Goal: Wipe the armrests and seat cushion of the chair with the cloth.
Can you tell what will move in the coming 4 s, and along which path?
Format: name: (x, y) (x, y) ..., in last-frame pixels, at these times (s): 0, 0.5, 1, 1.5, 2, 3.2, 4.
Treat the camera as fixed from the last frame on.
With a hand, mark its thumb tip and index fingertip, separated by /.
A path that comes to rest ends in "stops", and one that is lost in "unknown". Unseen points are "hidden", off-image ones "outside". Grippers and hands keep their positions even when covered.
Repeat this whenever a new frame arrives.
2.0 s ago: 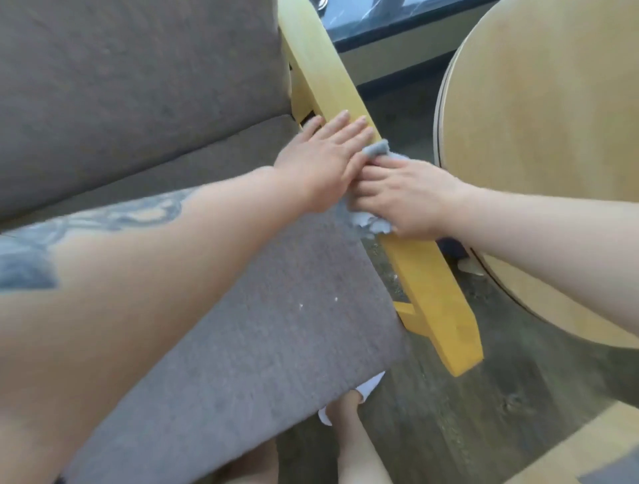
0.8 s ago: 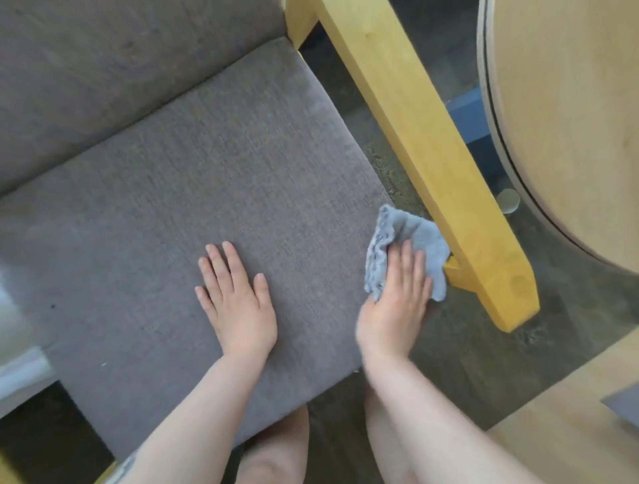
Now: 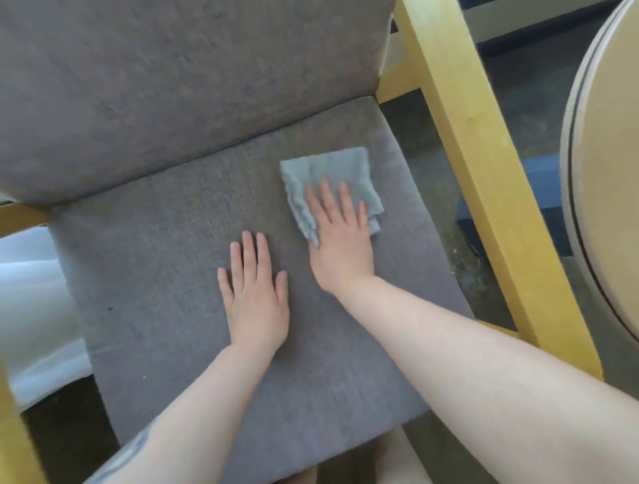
light blue cloth: (330, 192) (304, 158) (397, 316) (404, 367) (425, 346) (176, 387) (163, 483)
left hand: (279, 272)/(255, 237) (281, 260)/(254, 226) (308, 326)/(285, 290) (357, 366)/(336, 331) (325, 437)/(305, 392) (249, 434)/(204, 415) (265, 395)/(235, 376)
right hand: (312, 228)/(312, 180) (322, 196)/(293, 159) (366, 355)/(377, 304) (430, 410)/(397, 372) (420, 393)/(410, 344) (195, 432)/(172, 394) outside

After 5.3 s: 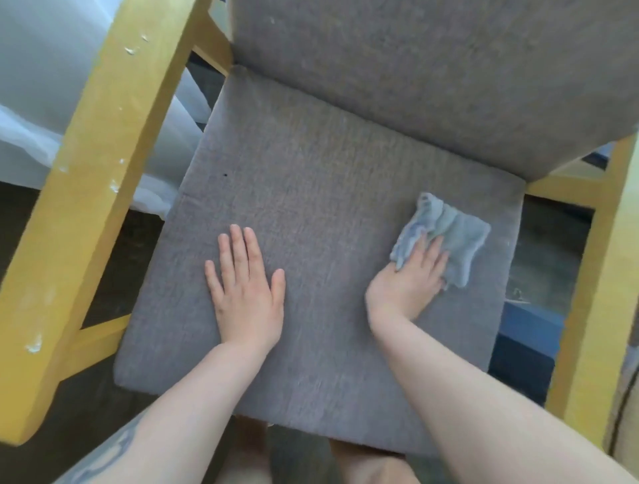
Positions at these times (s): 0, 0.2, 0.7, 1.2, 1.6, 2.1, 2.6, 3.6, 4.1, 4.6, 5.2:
light blue cloth: (440, 237) (327, 284) (364, 329) (359, 408) (382, 413) (426, 348) (425, 268) (419, 162) (349, 135) (426, 238) (404, 375)
left hand: (276, 269)/(244, 233) (260, 286)/(245, 241) (219, 339)/(214, 292) (263, 347)/(250, 304) (303, 362)/(299, 321) (287, 338)/(280, 291) (288, 256)/(284, 213) (290, 215)/(275, 174) (272, 230)/(267, 188) (256, 262)/(237, 220) (294, 343)/(290, 298)
right hand: (401, 267)/(427, 233) (358, 322)/(326, 288) (345, 359)/(352, 328) (327, 442)/(347, 390) (364, 452)/(372, 403) (418, 390)/(423, 341) (378, 284)/(411, 244) (386, 159)/(415, 145) (357, 175)/(343, 132) (400, 285)/(412, 236) (405, 427)/(393, 376)

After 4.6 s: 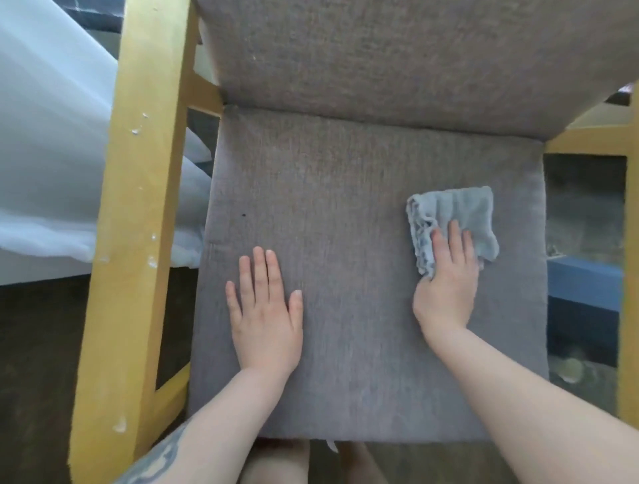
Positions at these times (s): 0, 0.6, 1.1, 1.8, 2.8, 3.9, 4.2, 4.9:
light blue cloth: (452, 227) (462, 365) (467, 372) (191, 465) (111, 476) (17, 461) outside (120, 421)
left hand: (293, 291)/(264, 255) (348, 359)/(333, 316) (294, 417)/(279, 372) outside/(174, 452) outside/(130, 450) (74, 374)/(133, 354) (74, 382)/(134, 355) (81, 367)/(141, 339)
right hand: (437, 278)/(437, 227) (475, 416)/(452, 370) (440, 422)/(448, 364) (189, 483)/(196, 446) outside/(88, 463) outside/(35, 411) outside (61, 452)/(104, 387)

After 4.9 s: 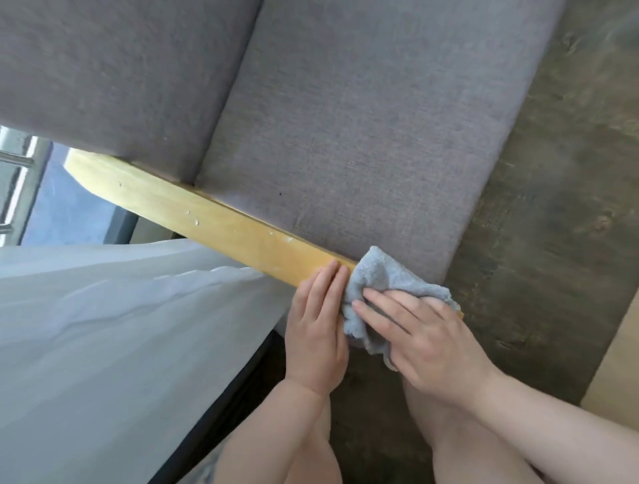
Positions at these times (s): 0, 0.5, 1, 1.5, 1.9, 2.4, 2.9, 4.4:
light blue cloth: (391, 297) (374, 288) (340, 254) (317, 275) (265, 223) (284, 254) (213, 241) (230, 240)
left hand: (342, 304)/(339, 268) (345, 301)/(326, 263) (392, 316)/(347, 328) (376, 314)/(342, 325) (342, 317)/(334, 345) (327, 318)/(325, 356) (311, 285)/(310, 301) (317, 252)/(306, 294)
right hand: (397, 339)/(363, 298) (403, 327)/(357, 312) (376, 270)/(346, 284) (348, 275)/(323, 303) (306, 220)/(276, 246) (322, 236)/(302, 280) (245, 233)/(223, 266) (269, 225)/(244, 263)

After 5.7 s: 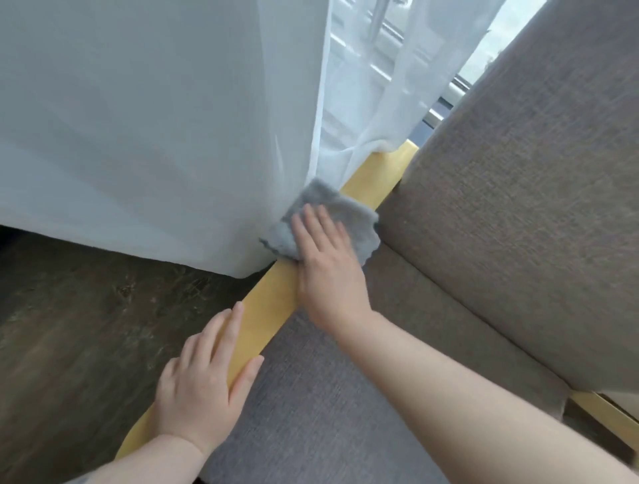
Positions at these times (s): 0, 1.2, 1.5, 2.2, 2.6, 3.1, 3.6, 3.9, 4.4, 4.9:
light blue cloth: (321, 224) (388, 146) (342, 204) (395, 130) (372, 185) (224, 327) (249, 304) (215, 328) (246, 328) (194, 448)
left hand: (259, 351)/(238, 309) (258, 352)/(238, 305) (258, 353)/(237, 307) (256, 355)/(236, 304) (258, 357)/(236, 305) (206, 429)/(176, 367) (155, 431)/(158, 382) (149, 443)/(147, 400) (104, 441)/(136, 405) (198, 411)/(219, 356)
right hand: (309, 260)/(300, 216) (371, 155)/(402, 127) (318, 211)/(340, 177) (385, 135)/(420, 120) (353, 207)/(371, 171) (209, 368)/(200, 321) (218, 342)/(224, 313) (185, 362)/(207, 341) (210, 367)/(230, 323) (165, 464)/(210, 420)

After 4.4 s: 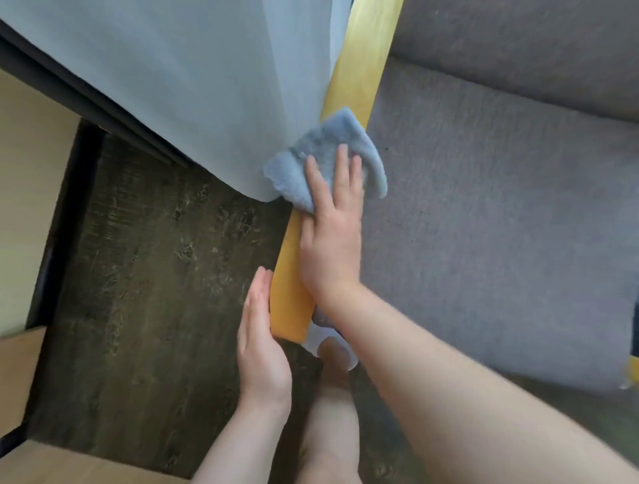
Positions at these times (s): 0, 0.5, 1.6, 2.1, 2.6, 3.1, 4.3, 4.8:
light blue cloth: (326, 163) (328, 277) (360, 151) outside (443, 30) (455, 59) (440, 6) (500, 71)
left hand: (256, 283)/(264, 260) (321, 236)/(315, 190) (314, 239)/(312, 200) (351, 164)/(340, 121) (374, 93)/(354, 51) (369, 97)/(351, 56) (391, 52)/outside (390, 52)/outside
right hand: (308, 215)/(308, 164) (314, 286)/(328, 260) (348, 152)/(346, 156) (350, 37)/outside (472, 72)/(444, 25) (460, 67)/(450, 74) (443, 32)/(415, 15) (509, 87)/(492, 69)

